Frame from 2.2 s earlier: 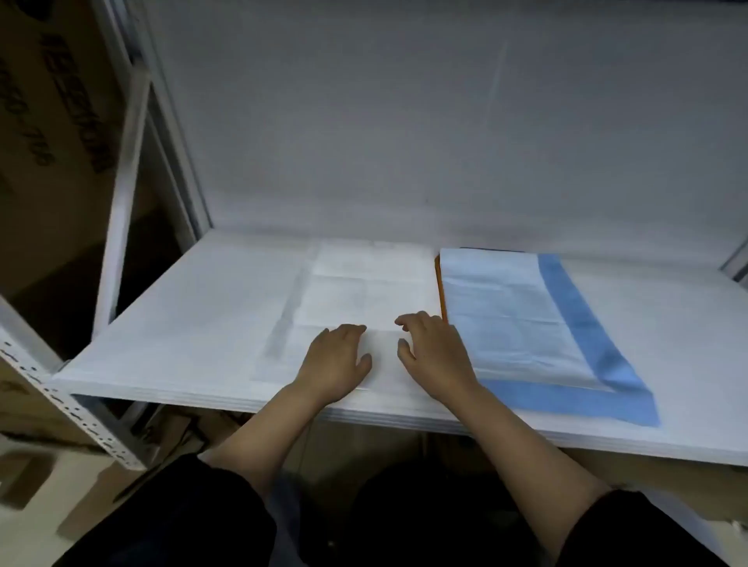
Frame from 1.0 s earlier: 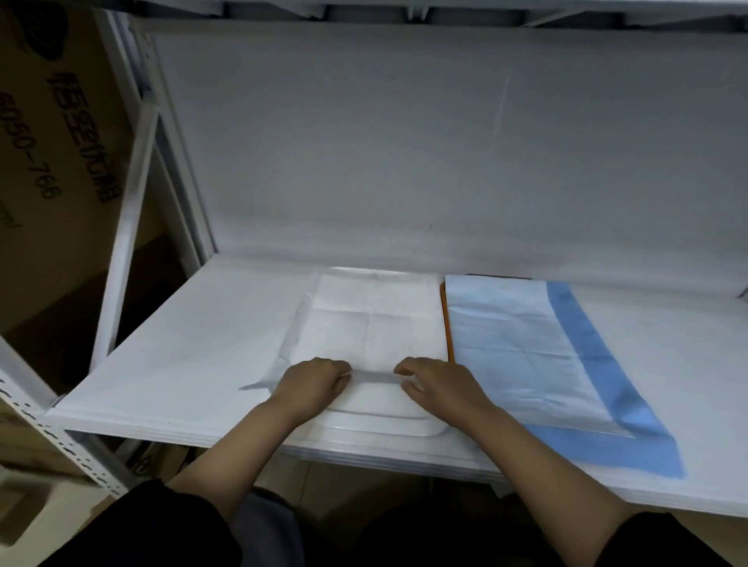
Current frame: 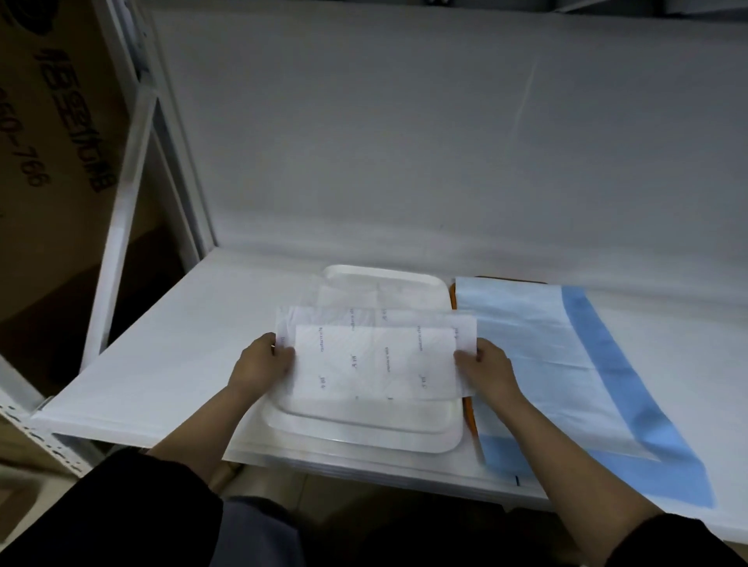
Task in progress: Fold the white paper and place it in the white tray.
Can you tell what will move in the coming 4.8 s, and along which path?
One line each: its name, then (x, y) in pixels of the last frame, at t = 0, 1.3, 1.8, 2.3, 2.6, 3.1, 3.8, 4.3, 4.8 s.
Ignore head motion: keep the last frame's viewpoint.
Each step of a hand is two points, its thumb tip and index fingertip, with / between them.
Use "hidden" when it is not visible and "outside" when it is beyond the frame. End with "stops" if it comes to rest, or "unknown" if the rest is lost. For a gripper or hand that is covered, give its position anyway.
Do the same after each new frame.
white paper sheet: (374, 351) (369, 351) (372, 350) (373, 340) (382, 340) (395, 370) (381, 379) stops
left hand: (284, 348)/(274, 358) (357, 368)/(341, 334) (377, 404)/(382, 364) (388, 401)/(397, 364) (371, 361)/(390, 351) (306, 390)/(348, 364) (354, 387)/(354, 375) (461, 395)/(433, 363) (459, 383)/(442, 364)
right hand: (459, 351)/(459, 348) (380, 374)/(398, 343) (415, 412)/(401, 376) (451, 419)/(438, 404) (430, 376)/(423, 356) (408, 452)/(390, 436) (369, 417)/(367, 402) (464, 390)/(472, 368) (459, 393)/(465, 383)

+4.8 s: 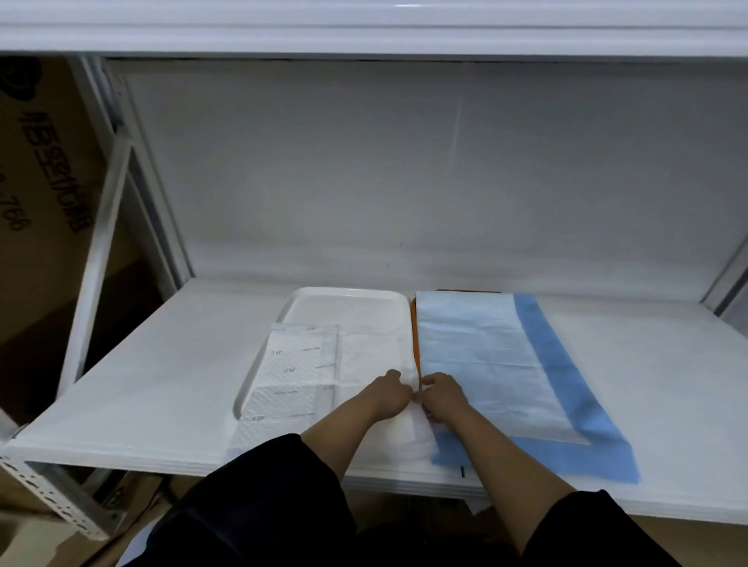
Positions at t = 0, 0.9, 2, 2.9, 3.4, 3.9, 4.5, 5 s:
white paper sheet: (333, 383) (295, 382) (296, 385) (336, 399) (335, 390) (339, 379) (338, 381) (342, 373)
left hand: (405, 385)/(393, 370) (296, 352)/(300, 355) (294, 398)/(294, 367) (320, 459)/(327, 404) (312, 440)/(322, 403) (308, 400)/(316, 391) (300, 390)/(294, 364) (342, 372)/(339, 347)
right hand: (409, 395)/(417, 387) (301, 368)/(286, 368) (298, 399)/(315, 368) (333, 498)/(328, 415) (350, 413)/(341, 405) (361, 353)/(365, 339) (372, 390)/(379, 351) (344, 371)/(344, 349)

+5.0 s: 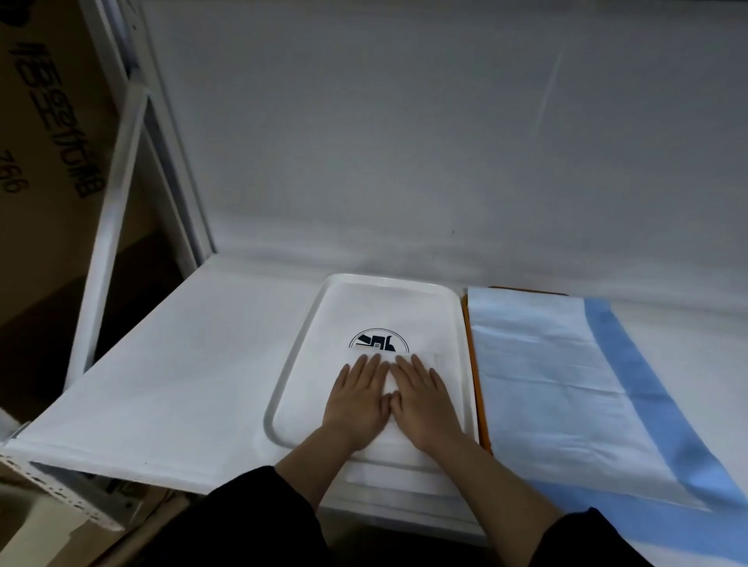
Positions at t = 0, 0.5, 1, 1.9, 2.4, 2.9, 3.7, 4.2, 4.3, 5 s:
white paper sheet: (390, 386) (390, 389) (393, 396) (382, 407) (379, 407) (385, 403) (378, 409) (380, 412) (380, 414) (405, 376)
left hand: (392, 386)/(386, 352) (381, 388)/(359, 349) (383, 441)/(381, 385) (349, 413)/(343, 413) (336, 382)/(331, 365) (381, 396)/(374, 362) (363, 399)/(371, 366) (381, 429)/(374, 376) (378, 426)/(374, 376) (366, 389)/(372, 376)
right hand: (397, 388)/(392, 355) (400, 386)/(417, 355) (400, 441)/(397, 389) (415, 406)/(422, 415) (420, 384)/(423, 369) (390, 395)/(391, 381) (390, 403)/(383, 371) (384, 430)/(382, 381) (388, 426)/(382, 381) (429, 372)/(439, 364)

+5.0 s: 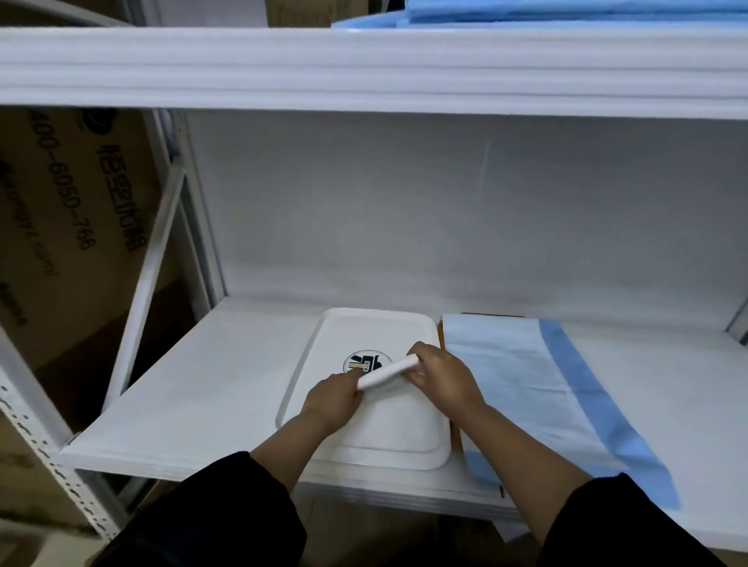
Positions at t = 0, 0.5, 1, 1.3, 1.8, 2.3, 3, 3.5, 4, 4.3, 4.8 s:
white paper sheet: (387, 373) (414, 406) (431, 511) outside outside outside outside outside outside stops
left hand: (357, 385)/(362, 378) (376, 383)/(359, 371) (394, 435)/(378, 416) (409, 496)/(406, 467) (432, 564)/(420, 539) outside outside outside outside outside (452, 493)/(448, 483)
right hand: (403, 367)/(411, 360) (441, 390)/(454, 372) (448, 471)/(459, 457) (429, 526)/(435, 486) outside/(439, 550) outside outside outside outside outside (488, 483)/(491, 488)

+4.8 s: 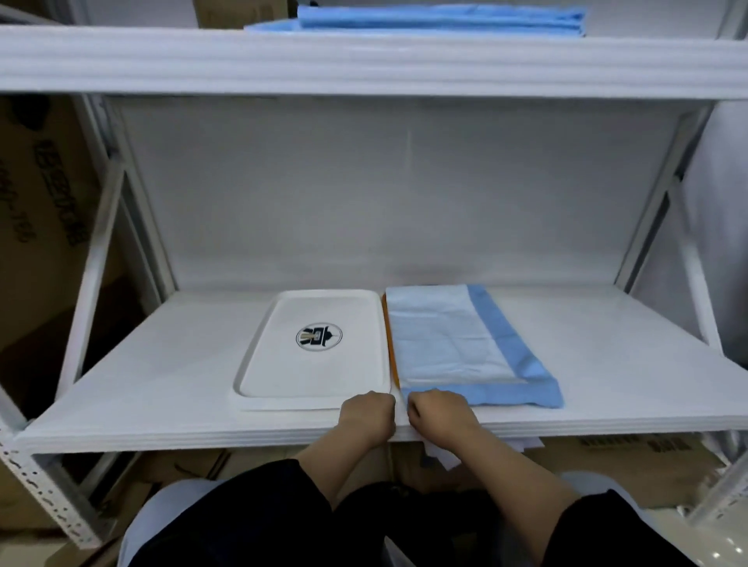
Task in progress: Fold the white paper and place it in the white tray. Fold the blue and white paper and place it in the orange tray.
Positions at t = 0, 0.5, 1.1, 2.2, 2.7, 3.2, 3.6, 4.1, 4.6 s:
blue and white paper pad: (462, 345) (462, 345) (462, 345) (462, 345) (458, 336) (459, 323) (459, 316) (466, 316) (461, 325)
left hand: (385, 411)/(384, 407) (420, 336)/(413, 325) (439, 363)/(424, 334) (458, 402)/(450, 367) (440, 388)/(441, 383) (427, 337)/(426, 329) (412, 312)/(410, 311) (412, 275)/(410, 289) (403, 295)/(402, 294)
right hand: (414, 399)/(418, 405) (451, 331)/(446, 329) (488, 350)/(494, 329) (484, 360)/(483, 350) (453, 360)/(458, 372) (483, 330)/(485, 339) (525, 316)/(524, 321) (537, 275)/(536, 282) (513, 284)/(517, 285)

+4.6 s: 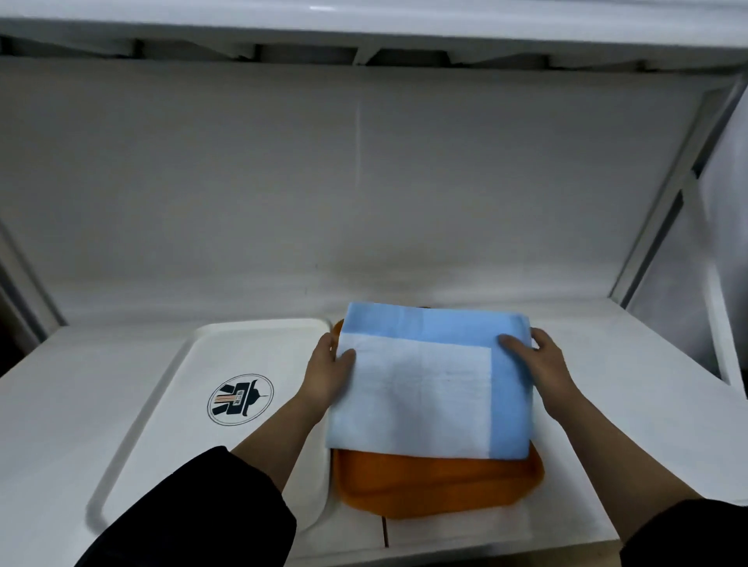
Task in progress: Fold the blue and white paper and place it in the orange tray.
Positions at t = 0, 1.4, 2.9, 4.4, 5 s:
blue and white paper pad: (430, 382) (421, 397) (418, 380) (398, 346) (406, 397)
left hand: (349, 350)/(349, 348) (410, 420)/(402, 379) (414, 390)/(410, 380) (329, 339)/(345, 337) (345, 367)/(355, 366)
right hand: (499, 335)/(505, 332) (411, 404)/(409, 373) (425, 367)/(459, 367) (455, 309)/(437, 283) (461, 372)/(462, 356)

